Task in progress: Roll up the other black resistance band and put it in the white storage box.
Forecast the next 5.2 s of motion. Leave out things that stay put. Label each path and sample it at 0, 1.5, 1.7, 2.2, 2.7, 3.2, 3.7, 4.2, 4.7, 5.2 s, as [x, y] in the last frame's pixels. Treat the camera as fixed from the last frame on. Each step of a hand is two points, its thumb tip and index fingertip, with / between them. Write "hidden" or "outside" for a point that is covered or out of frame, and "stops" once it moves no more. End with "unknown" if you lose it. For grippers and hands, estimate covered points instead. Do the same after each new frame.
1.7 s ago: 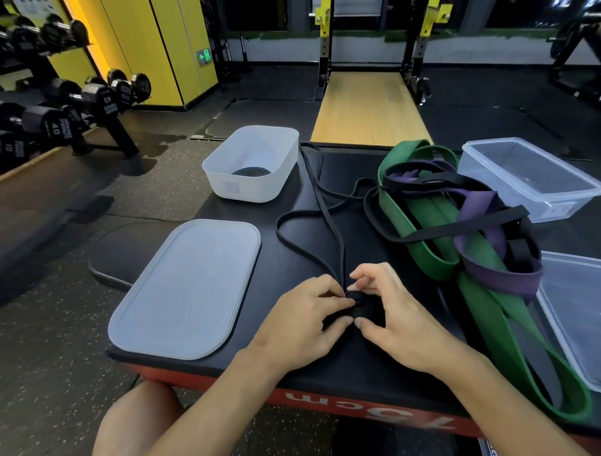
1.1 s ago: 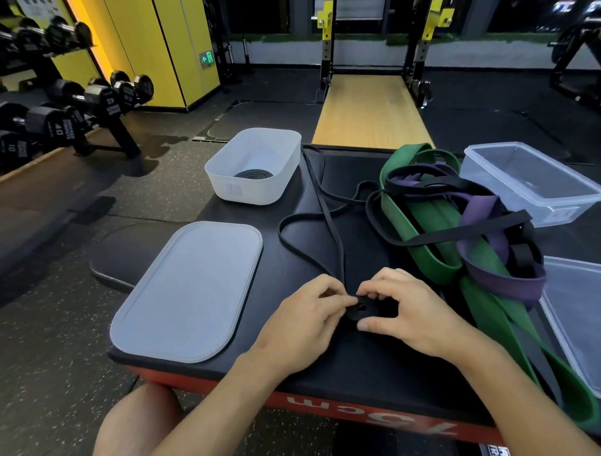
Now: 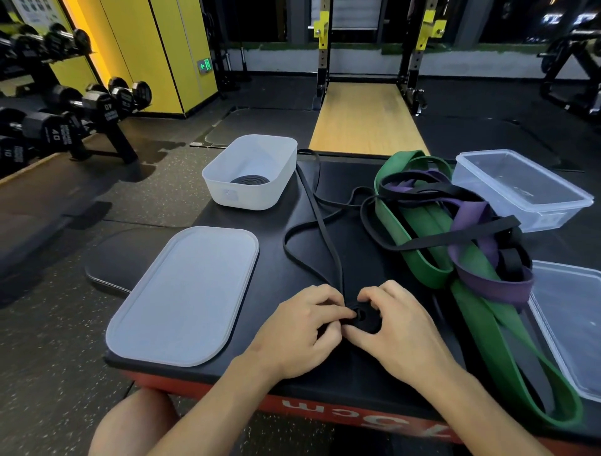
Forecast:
thin black resistance band: [361, 316] [352, 320] [349, 318] [348, 315] [348, 315] [350, 308] [356, 315] [358, 315] stops
left hand: [337, 318]/[354, 312] [326, 293]/[337, 289] [318, 278]/[321, 278] [349, 286]/[336, 272] [341, 286]/[332, 280] [345, 294]/[348, 282] [345, 298]/[343, 299] [351, 307]/[352, 299] [345, 307]/[350, 300] [343, 314]/[348, 316]
right hand: [341, 331]/[355, 305] [355, 314]/[352, 314] [357, 314]/[354, 312] [356, 317]/[354, 318] [357, 318]/[356, 318] [354, 335]/[343, 314] [337, 332]/[356, 299] [335, 339]/[365, 252] [334, 328]/[357, 304] [360, 344]/[361, 292]

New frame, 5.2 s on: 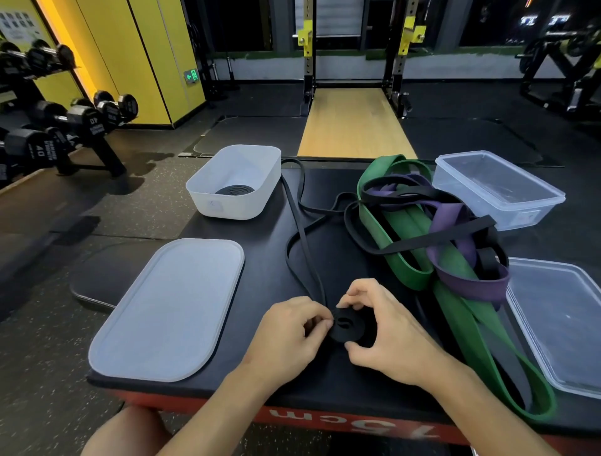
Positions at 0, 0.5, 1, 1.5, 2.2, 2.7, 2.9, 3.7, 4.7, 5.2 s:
thin black resistance band: [346, 323] [345, 323] [345, 327] [345, 327] [342, 332] [343, 331] [341, 332] [343, 331] [346, 324] [320, 295]
left hand: [328, 321]/[333, 322] [326, 318]/[333, 320] [326, 319]/[332, 321] [327, 318]/[331, 320] [326, 322]/[334, 315] [321, 317]/[330, 308] [319, 317]/[327, 312] [321, 316]/[328, 311] [334, 349]/[327, 318] [317, 309]/[304, 342]
right hand: [345, 350]/[344, 298] [323, 337]/[345, 315] [343, 346]/[328, 306] [323, 341]/[349, 315] [341, 366]/[342, 313] [327, 360]/[336, 315] [338, 364]/[341, 317] [324, 355]/[344, 319] [337, 352]/[348, 303] [325, 321]/[334, 286]

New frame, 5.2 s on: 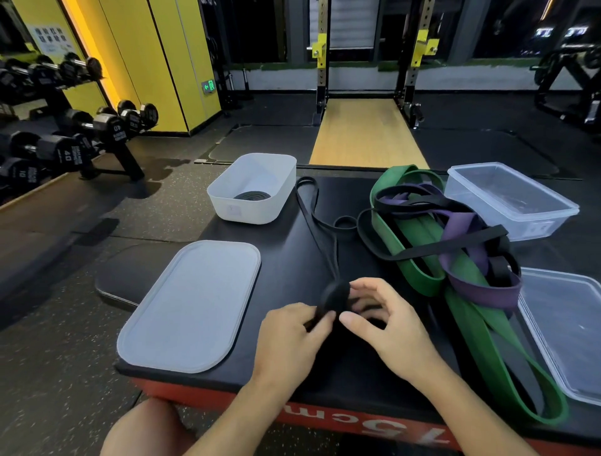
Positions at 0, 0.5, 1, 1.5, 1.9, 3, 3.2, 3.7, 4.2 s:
thin black resistance band: [334, 296] [306, 284] [315, 293] [324, 307] [322, 313] [330, 318] [328, 318] stops
left hand: [331, 310]/[318, 341] [305, 293]/[318, 303] [314, 301]/[319, 314] [323, 313]/[320, 327] [320, 322]/[289, 317] [320, 323]/[329, 295] [314, 322]/[327, 295] [341, 343]/[330, 309] [324, 338]/[334, 309]
right hand: [339, 322]/[348, 288] [324, 326]/[318, 275] [350, 313]/[340, 304] [355, 314]/[329, 298] [358, 320]/[327, 307] [359, 330]/[339, 317] [355, 329]/[336, 325] [346, 327]/[340, 318] [343, 326]/[341, 317]

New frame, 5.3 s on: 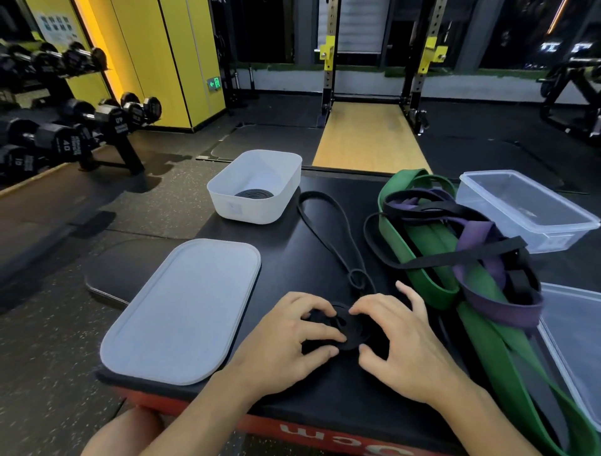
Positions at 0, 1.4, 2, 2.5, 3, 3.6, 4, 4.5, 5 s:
thin black resistance band: [342, 325] [348, 322] [357, 323] [357, 317] [356, 318] [352, 320] [347, 319] [359, 318] [359, 314]
left hand: [337, 348]/[346, 336] [331, 346]/[337, 338] [336, 333]/[348, 328] [348, 348]/[350, 329] [338, 348]/[346, 332] [345, 348]/[346, 333] [328, 349]/[342, 336] [349, 346]/[342, 334] [349, 344]/[342, 333]
right hand: [361, 345]/[350, 313] [356, 341]/[341, 291] [338, 347]/[361, 317] [363, 342]/[349, 292] [360, 342]/[336, 291] [372, 338]/[378, 329] [356, 345]/[364, 338] [412, 324]/[402, 273] [399, 270]/[400, 275]

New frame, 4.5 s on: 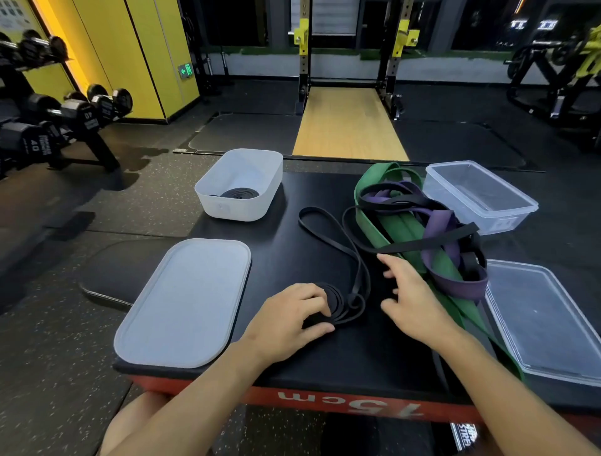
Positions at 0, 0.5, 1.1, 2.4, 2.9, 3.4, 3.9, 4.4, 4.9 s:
right hand: [385, 302]/[375, 260] [373, 258]/[373, 262] [365, 241]/[359, 225] [343, 284]/[327, 263] [362, 243]/[355, 235] [367, 243]/[364, 229] [350, 287]/[367, 291] [357, 270]/[367, 263] [354, 276]/[360, 281]

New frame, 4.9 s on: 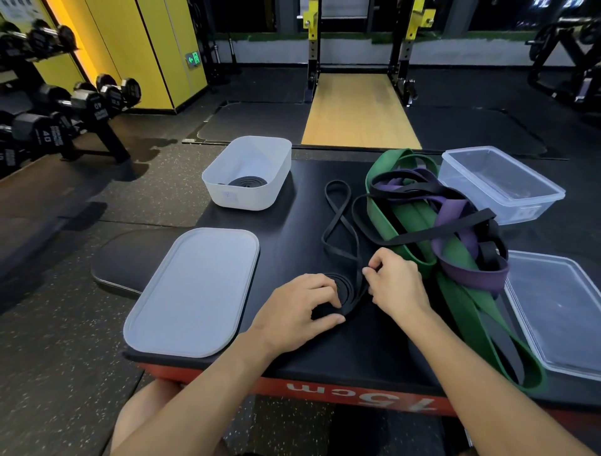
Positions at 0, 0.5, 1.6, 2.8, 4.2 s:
right hand: [366, 267]/[372, 271] [359, 249]/[366, 255] [353, 304]/[333, 268] [348, 308]/[353, 257] [351, 313]/[348, 290]

